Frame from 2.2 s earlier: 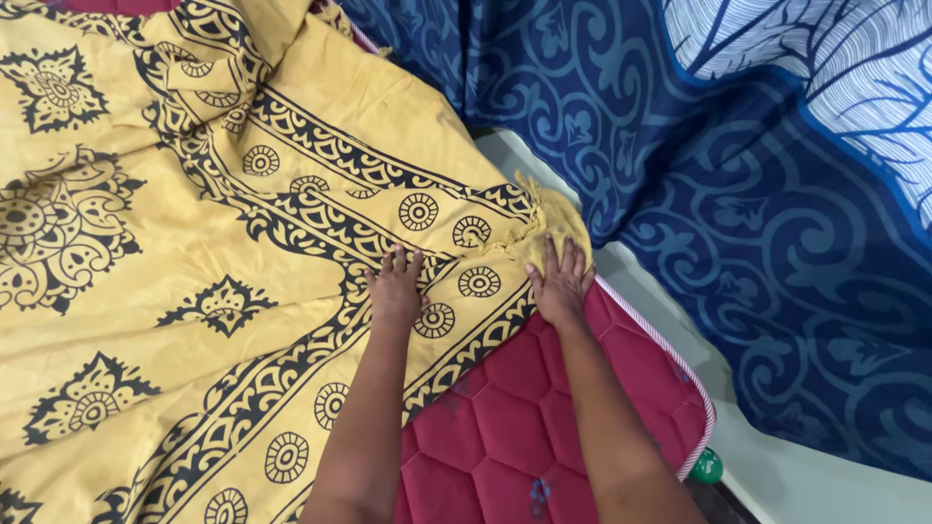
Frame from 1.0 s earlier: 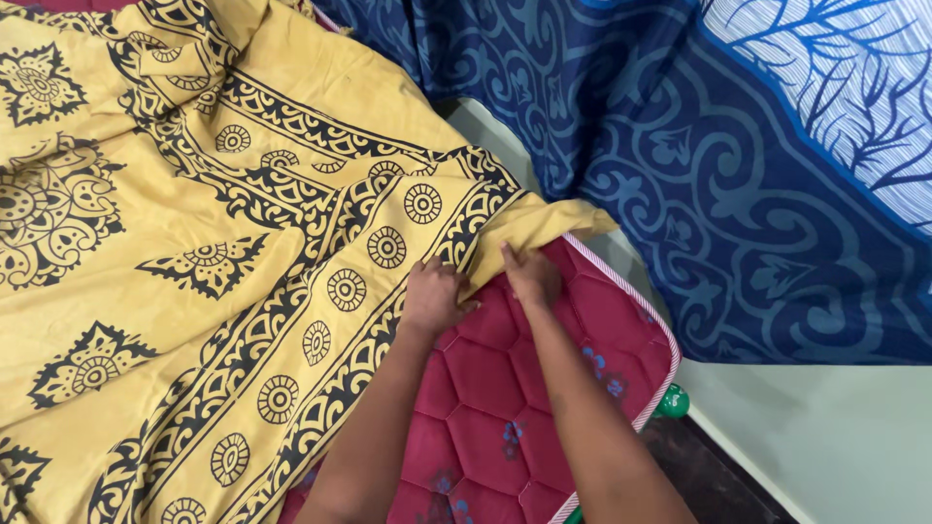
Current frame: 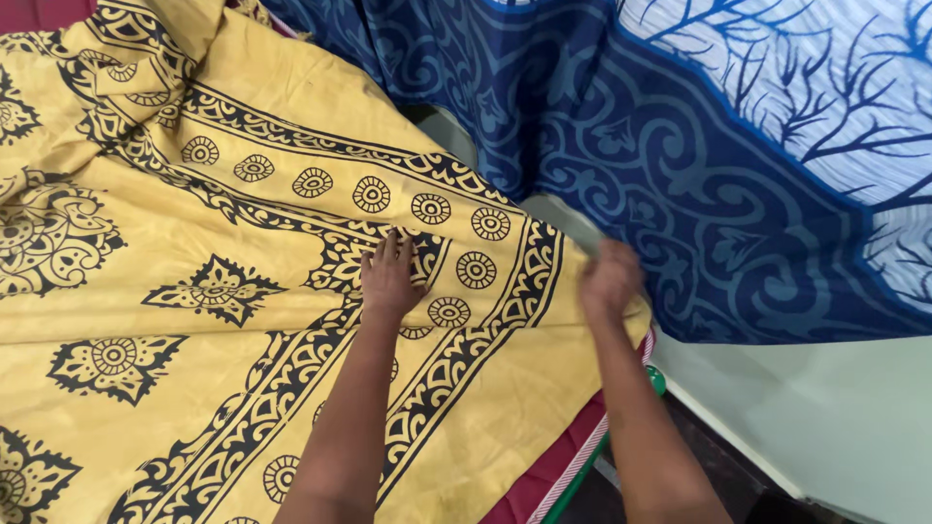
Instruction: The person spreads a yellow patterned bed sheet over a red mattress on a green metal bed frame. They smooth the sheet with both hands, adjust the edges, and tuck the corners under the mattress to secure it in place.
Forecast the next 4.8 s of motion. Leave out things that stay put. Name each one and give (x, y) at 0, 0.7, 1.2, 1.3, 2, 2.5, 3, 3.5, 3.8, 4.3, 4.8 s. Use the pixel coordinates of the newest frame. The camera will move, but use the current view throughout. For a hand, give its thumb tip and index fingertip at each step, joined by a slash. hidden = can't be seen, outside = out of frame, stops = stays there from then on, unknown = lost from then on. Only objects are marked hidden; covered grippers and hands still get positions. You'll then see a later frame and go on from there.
yellow patterned bed sheet: (248, 284) (255, 279) (244, 269) (245, 267) (246, 270) (289, 267) (350, 291) (418, 311) (434, 324) (364, 368) (210, 271)
left hand: (425, 292)/(407, 240) (421, 257)/(348, 194) (423, 261)/(353, 194) (422, 261)/(353, 194) (422, 264)/(353, 196) (417, 260)/(352, 197) (531, 242)/(535, 219) (563, 239)/(567, 226) (651, 258)/(661, 247) (595, 366)/(606, 324) (540, 460)/(546, 402)
right hand: (592, 259)/(601, 241) (495, 211)/(506, 187) (430, 149)/(442, 135) (427, 149)/(440, 134) (455, 172)/(462, 158) (582, 259)/(591, 256) (590, 260)/(602, 252) (666, 303)/(668, 308) (789, 361)/(790, 358) (629, 364)/(653, 326) (634, 439)/(645, 398)

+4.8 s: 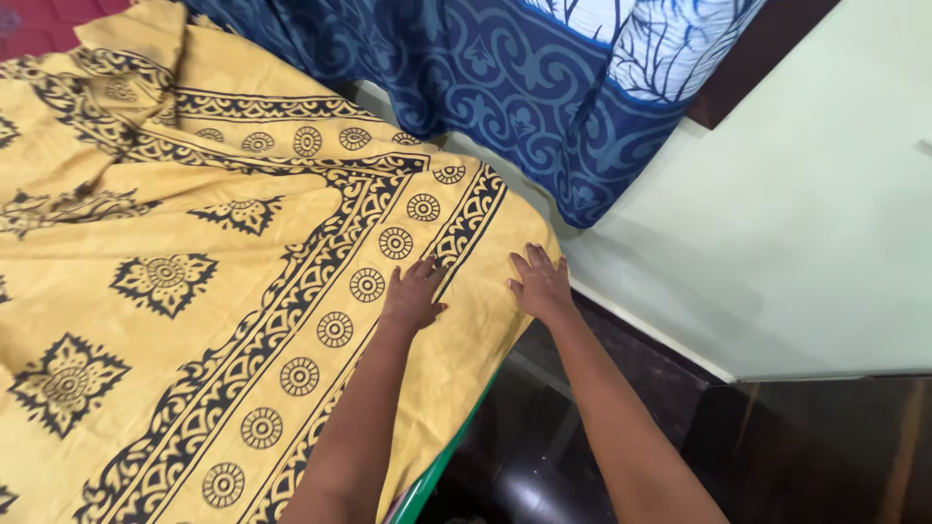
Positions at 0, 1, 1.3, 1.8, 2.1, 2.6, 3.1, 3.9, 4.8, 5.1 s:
yellow patterned bed sheet: (218, 269) (218, 269) (218, 269) (218, 269) (218, 269) (218, 269) (71, 499) (82, 503) (92, 343) (92, 343)
left hand: (443, 310)/(441, 267) (371, 407)/(365, 346) (362, 452)/(351, 388) (359, 488)/(346, 422) (338, 516)/(327, 448) outside outside outside outside outside
right hand: (509, 283)/(514, 254) (462, 389)/(465, 341) (452, 431)/(455, 379) (432, 471)/(435, 415) (434, 493)/(438, 437) outside/(453, 500) (451, 476)/(474, 451) (507, 509)/(519, 507) outside outside

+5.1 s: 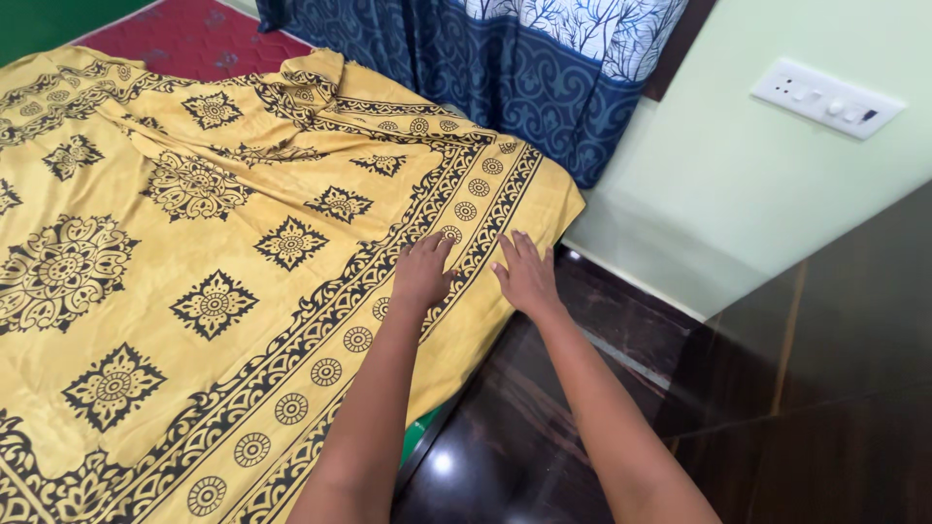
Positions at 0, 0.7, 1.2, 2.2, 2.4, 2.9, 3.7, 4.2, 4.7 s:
yellow patterned bed sheet: (226, 255) (226, 255) (226, 255) (226, 255) (226, 255) (226, 255) (182, 445) (170, 451) (50, 416)
left hand: (455, 274)/(450, 237) (415, 308)/(409, 261) (419, 341)/(412, 289) (367, 444)/(362, 393) (351, 488)/(351, 439) outside outside outside outside
right hand: (495, 264)/(503, 234) (478, 303)/(494, 262) (472, 341)/(490, 297) (442, 441)/(465, 395) (431, 483)/(452, 438) outside/(430, 522) outside (430, 520)/(430, 523) outside

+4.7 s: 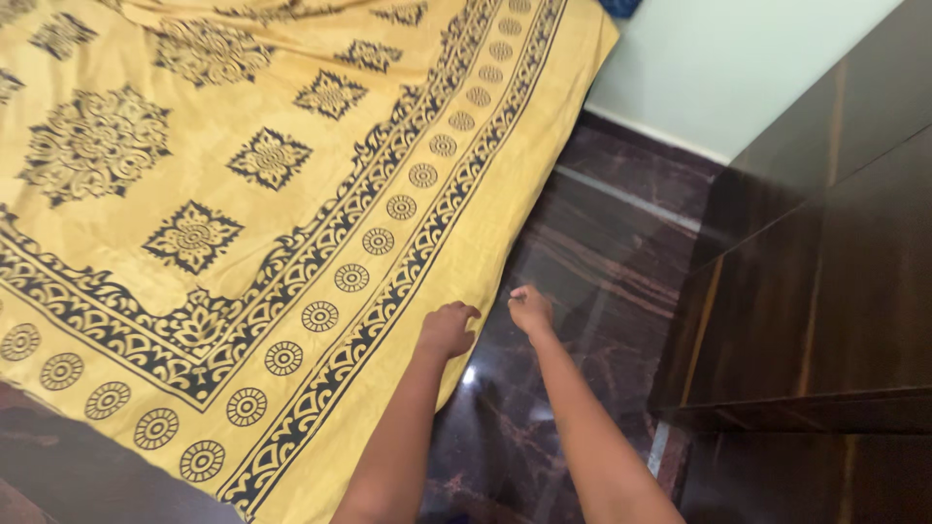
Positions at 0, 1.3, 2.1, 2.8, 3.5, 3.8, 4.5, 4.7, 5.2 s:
yellow patterned bed sheet: (255, 204) (255, 204) (255, 204) (255, 204) (281, 273) (279, 280) (249, 283) (241, 281) (243, 161)
left hand: (469, 335)/(476, 317) (365, 242)/(359, 195) (337, 386)/(331, 340) (356, 487)/(353, 448) (383, 487)/(381, 450) (387, 494)/(380, 458) outside outside outside/(308, 502)
right hand: (511, 300)/(516, 292) (422, 223)/(440, 180) (415, 360)/(429, 316) (426, 456)/(443, 421) (423, 434)/(434, 423) (427, 435)/(429, 445) (422, 496)/(435, 490) (424, 511)/(438, 506) (379, 509)/(394, 475)

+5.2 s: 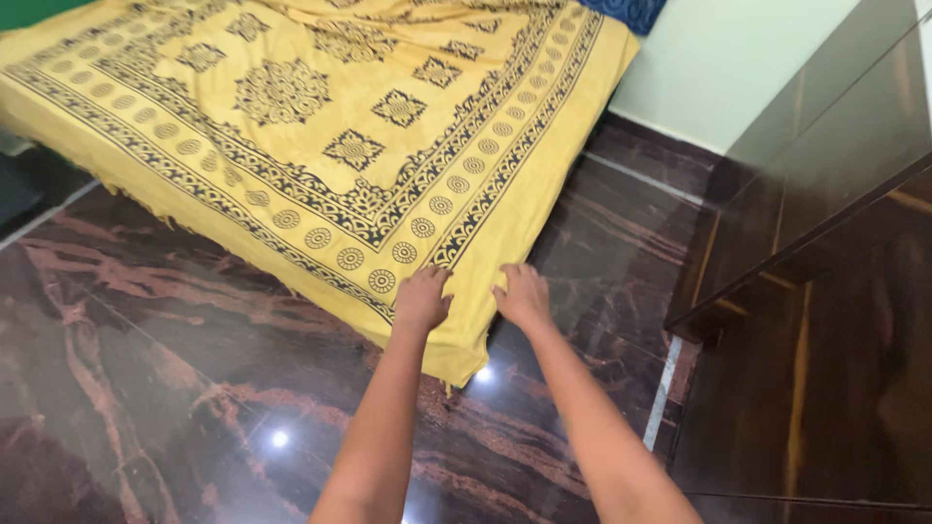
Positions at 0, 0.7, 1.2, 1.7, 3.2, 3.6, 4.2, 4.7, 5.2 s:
yellow patterned bed sheet: (342, 131) (342, 131) (342, 131) (342, 131) (342, 131) (342, 131) (342, 131) (342, 131) (187, 106)
left hand: (452, 298)/(448, 272) (274, 233)/(259, 195) (13, 216)/outside outside outside (5, 156)/(9, 128) (47, 163)/(58, 145) (106, 179)/(116, 163) (145, 179)/(147, 166)
right hand: (493, 288)/(503, 266) (350, 217)/(356, 181) (182, 180)/(192, 139) (110, 182)/(121, 147) (102, 165)/(125, 145) (109, 164)/(134, 146) (127, 194)/(150, 182) (155, 200)/(175, 190) (175, 203)/(185, 191)

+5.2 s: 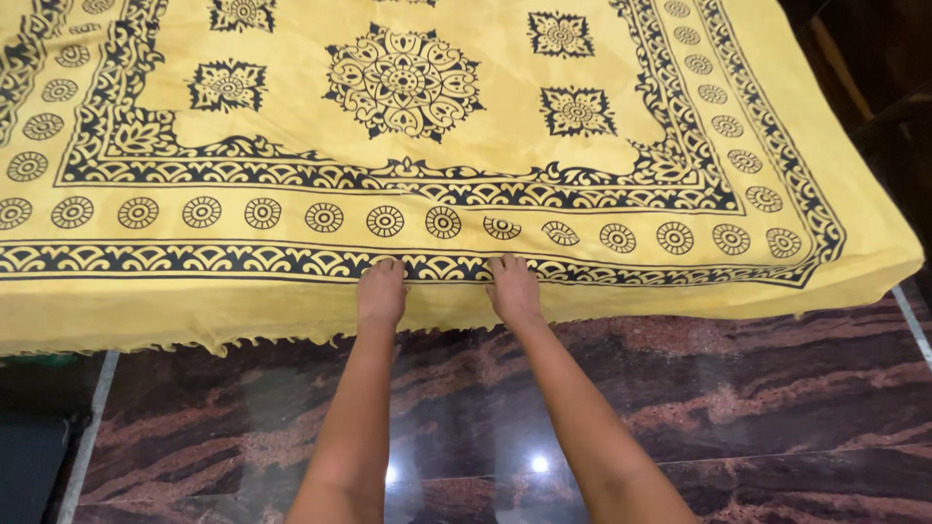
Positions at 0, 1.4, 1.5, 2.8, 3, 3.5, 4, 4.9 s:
yellow patterned bed sheet: (415, 153) (424, 145) (424, 145) (424, 145) (424, 145) (424, 145) (206, 182) (187, 187)
left hand: (407, 288)/(399, 269) (295, 364)/(273, 323) (254, 360)/(233, 319) (33, 354)/(13, 313) (28, 350)/(15, 312) (42, 349)/(37, 315) (66, 315)/(53, 303) (2, 323)/outside
right hand: (488, 289)/(492, 265) (448, 319)/(442, 280) (411, 309)/(404, 271) (158, 310)/(175, 271) (150, 318)/(169, 283) (145, 329)/(160, 297) (163, 312)/(161, 307) (101, 313)/(103, 295)

